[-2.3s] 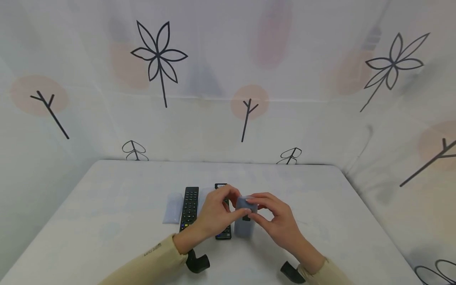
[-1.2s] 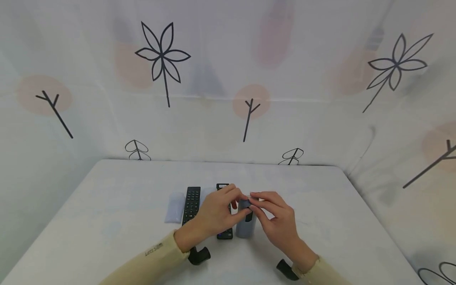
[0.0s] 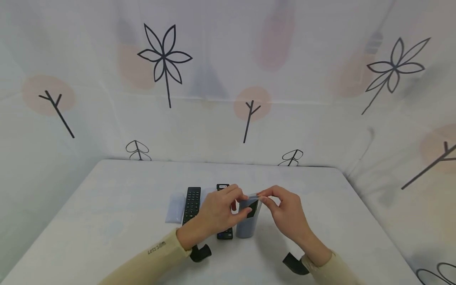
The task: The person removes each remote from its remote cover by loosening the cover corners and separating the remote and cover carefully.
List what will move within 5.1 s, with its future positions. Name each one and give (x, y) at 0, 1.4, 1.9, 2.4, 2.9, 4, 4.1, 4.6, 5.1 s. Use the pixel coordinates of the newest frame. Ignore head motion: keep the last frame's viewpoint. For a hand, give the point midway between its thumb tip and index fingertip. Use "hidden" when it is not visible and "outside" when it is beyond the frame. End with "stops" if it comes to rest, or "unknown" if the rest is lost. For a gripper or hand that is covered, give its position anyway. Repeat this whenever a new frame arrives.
left hand: (254, 207) (254, 208) (251, 205) (249, 204) stops
right hand: (266, 199) (265, 201) (260, 203) (258, 206) (259, 208) (259, 211) (259, 210) (266, 201) (269, 207)

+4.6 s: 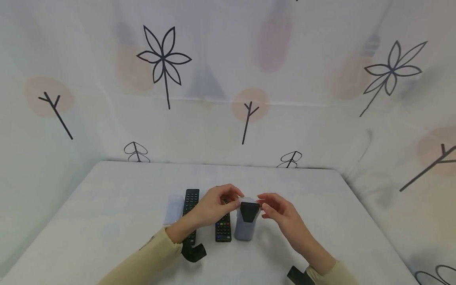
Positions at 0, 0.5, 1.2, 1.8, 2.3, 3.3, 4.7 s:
translucent pale blue remote cover: (246, 225) (245, 225) (247, 224) (246, 227) (246, 229) (245, 232) (245, 236)
left hand: (248, 201) (246, 203) (247, 207) (245, 212) (245, 214) (244, 222) (243, 228)
right hand: (265, 202) (269, 208) (266, 208) (265, 216) (265, 219) (260, 223) (259, 228)

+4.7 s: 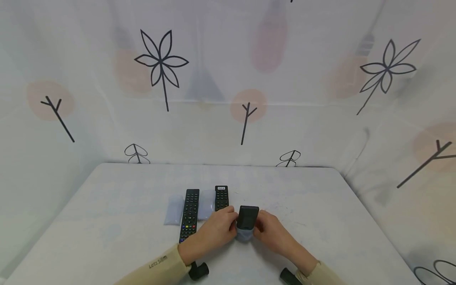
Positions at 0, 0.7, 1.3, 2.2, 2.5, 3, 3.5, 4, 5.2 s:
black remote control: (247, 222) (246, 220) (247, 219) (247, 220) (249, 217) (255, 207) stops
translucent pale blue remote cover: (244, 234) (244, 233) (244, 233) (245, 233) (246, 233) (243, 221) (242, 216) (237, 210) (235, 202)
left hand: (242, 227) (241, 229) (242, 229) (243, 229) (243, 229) (242, 218) (242, 215) (239, 210) (236, 205)
right hand: (258, 227) (257, 229) (259, 228) (263, 204) (262, 204) (273, 196) (275, 194) (274, 198) (274, 208)

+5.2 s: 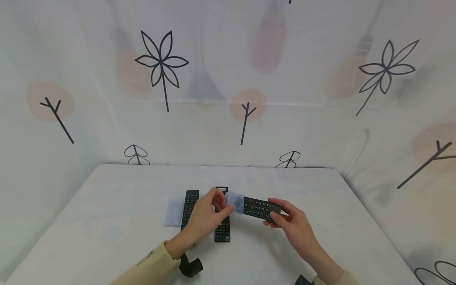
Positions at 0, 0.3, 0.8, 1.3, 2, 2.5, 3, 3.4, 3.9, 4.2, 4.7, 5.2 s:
black remote control: (257, 208) (254, 211) (254, 211) (256, 211) (256, 211) (261, 210) (266, 211) (271, 213) (272, 218) (274, 227) stops
translucent pale blue remote cover: (235, 203) (232, 207) (231, 208) (231, 205) (229, 204) (226, 203) (221, 199) (217, 198) (224, 199) (228, 199) (232, 205) (239, 207)
left hand: (236, 206) (235, 205) (233, 204) (229, 202) (224, 199) (219, 199) (214, 195) (212, 194) (220, 193) (228, 191) (240, 191) (248, 192)
right hand: (275, 208) (272, 211) (273, 209) (275, 210) (280, 210) (285, 210) (290, 210) (295, 212) (296, 210) (296, 209) (295, 207) (292, 205)

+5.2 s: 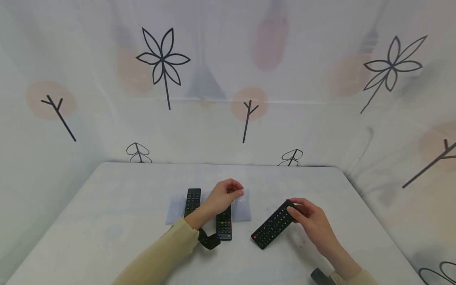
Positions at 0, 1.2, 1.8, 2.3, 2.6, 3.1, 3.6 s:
black remote control: (274, 224) (268, 214) (266, 211) (263, 209) (262, 207) (259, 207) (257, 209)
left hand: (249, 191) (243, 188) (241, 188) (241, 189) (241, 190) (238, 189) (231, 192)
right hand: (294, 205) (284, 194) (279, 191) (276, 189) (273, 188) (269, 190) (266, 192)

